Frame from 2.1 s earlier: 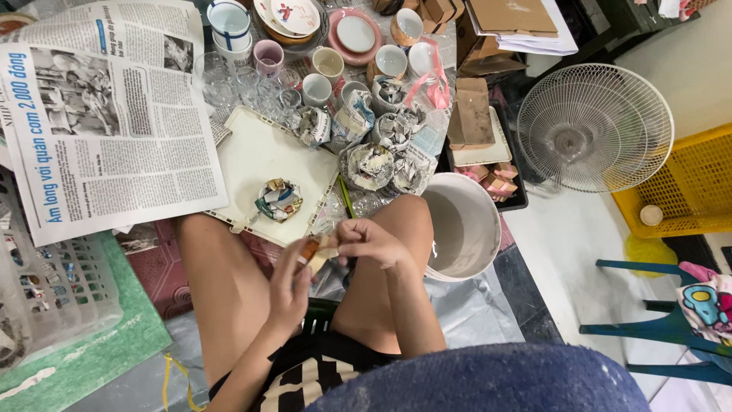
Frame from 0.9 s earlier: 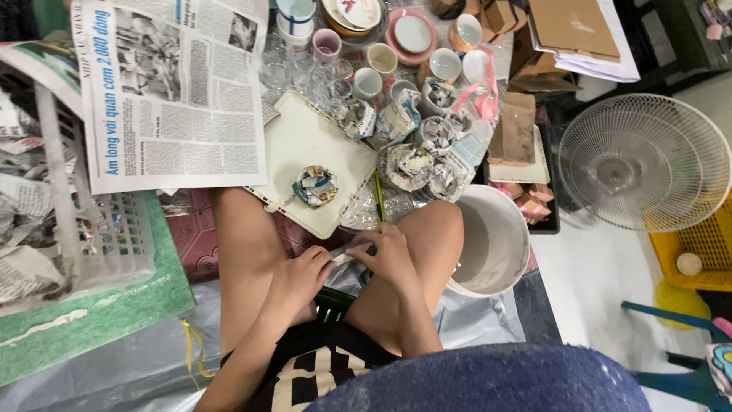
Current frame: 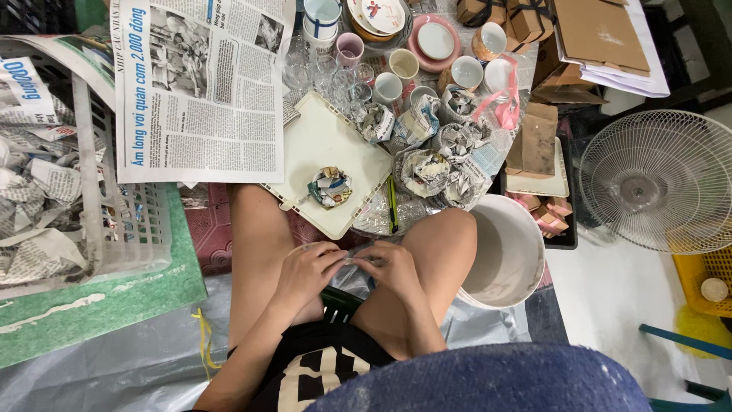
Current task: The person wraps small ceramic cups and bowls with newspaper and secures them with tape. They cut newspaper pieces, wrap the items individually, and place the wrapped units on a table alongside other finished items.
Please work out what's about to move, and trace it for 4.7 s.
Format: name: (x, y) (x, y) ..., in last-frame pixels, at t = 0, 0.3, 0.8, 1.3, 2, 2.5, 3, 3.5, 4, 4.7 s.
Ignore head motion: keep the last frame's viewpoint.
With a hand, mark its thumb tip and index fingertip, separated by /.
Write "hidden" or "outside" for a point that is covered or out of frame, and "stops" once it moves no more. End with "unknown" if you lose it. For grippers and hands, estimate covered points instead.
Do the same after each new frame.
roll of tape: (326, 256) (326, 259) (282, 138) (310, 156) stops
small newspaper-wrapped bowl: (329, 187) (329, 187) (329, 187) (329, 187) (329, 207) (325, 211) (327, 209) (326, 204) (329, 213) (347, 187)
left hand: (342, 262)/(342, 255) (336, 254)/(336, 251) (296, 145)/(292, 125) (329, 165)/(320, 136) (345, 221)/(317, 185) (324, 208)/(316, 197) (321, 205)/(314, 196) (318, 201)/(312, 195) (325, 203)/(322, 195) (313, 200)/(314, 187)
right hand: (355, 261)/(357, 253) (348, 268)/(347, 260) (381, 202)/(402, 171) (364, 194)/(372, 191) (324, 199)/(338, 197) (326, 203)/(338, 198) (323, 203)/(353, 174) (327, 197)/(336, 190) (338, 205)/(334, 191) (358, 186)/(363, 179)

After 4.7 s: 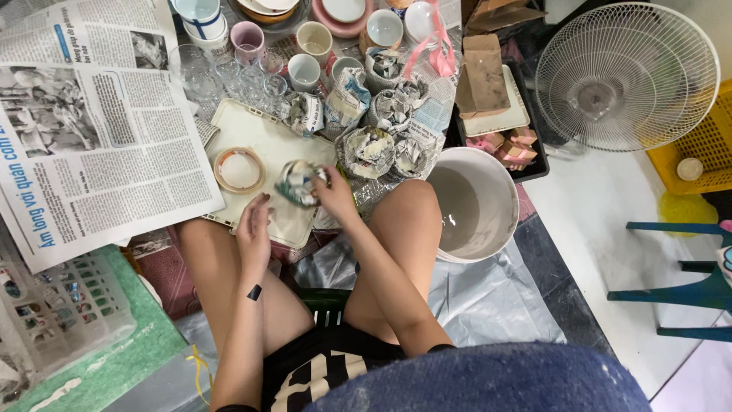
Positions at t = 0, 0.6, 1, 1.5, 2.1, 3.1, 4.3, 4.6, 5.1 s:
small newspaper-wrapped bowl: (301, 183) (375, 130) (489, 77) (460, 83) (440, 88) stops
small white dish: (343, 7) (343, 7) (343, 7) (343, 7) (343, 7) (362, 10) (304, 129) (305, 172) (298, 173)
newspaper sheet with blue headline: (97, 135) (97, 135) (97, 135) (97, 135) (97, 135) (97, 135) (97, 135) (186, 122) (176, 145)
left hand: (266, 209)/(264, 195) (318, 218)/(317, 208) (325, 201)/(320, 187) (332, 192)/(330, 175) (316, 182)/(315, 169) (303, 170)/(300, 160) (244, 171)/(233, 157) (158, 163)/(94, 154) (169, 199)/(175, 208)
right hand: (314, 179)/(318, 168) (389, 137)/(398, 122) (493, 89)/(502, 90) (474, 92)/(481, 97) (368, 68)/(359, 48) (371, 40)/(367, 28) (336, 167)/(336, 157) (329, 192)/(322, 187) (320, 192)/(319, 178)

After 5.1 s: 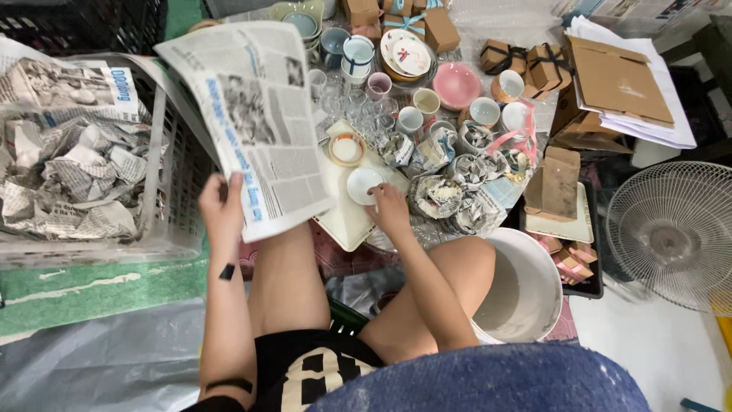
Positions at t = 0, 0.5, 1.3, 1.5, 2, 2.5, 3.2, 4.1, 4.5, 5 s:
newspaper sheet with blue headline: (257, 128) (261, 192) (318, 201) (316, 220) (298, 221) (190, 225) (241, 212) (273, 240) (275, 247) (287, 256)
left hand: (238, 175)/(238, 185) (251, 238)/(268, 223) (269, 251)/(245, 247) (315, 265)/(290, 229) (360, 261)/(343, 223) (132, 258)/(124, 227) (78, 263)/(74, 255) (157, 254)/(174, 225) (139, 265)/(158, 227) (177, 299)/(149, 242)
right hand: (368, 207)/(372, 194) (339, 226)/(343, 210) (400, 198)/(395, 190) (390, 204)/(382, 199) (359, 239)/(357, 233) (364, 213)/(362, 212) (389, 205)/(386, 196) (396, 218)/(405, 203) (403, 210)/(410, 207) (415, 201)/(421, 194)

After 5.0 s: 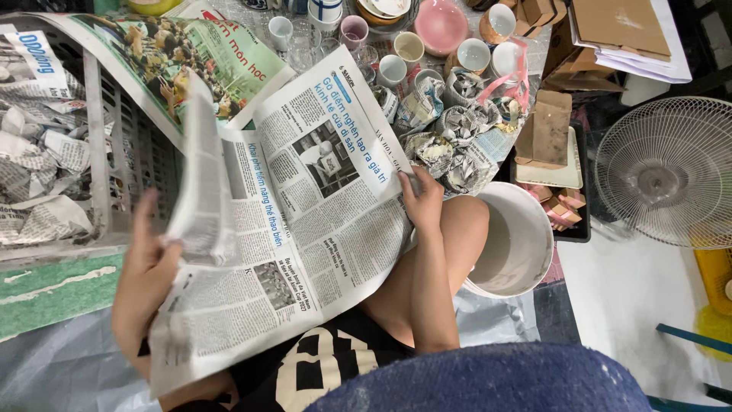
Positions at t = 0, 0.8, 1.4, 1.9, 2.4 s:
small white dish: (350, 155) (350, 155) (374, 150) (448, 79) (440, 74)
newspaper sheet with blue headline: (280, 217) (261, 169) (292, 168) (331, 179) (349, 193)
left hand: (177, 252)/(153, 201) (314, 210)/(310, 188) (306, 203)/(308, 182) (383, 221)/(383, 200) (371, 237)/(370, 218)
right hand: (402, 174)/(407, 168) (336, 210)/(324, 191) (394, 153)/(398, 139) (464, 90)/(472, 81) (452, 85)/(464, 76)

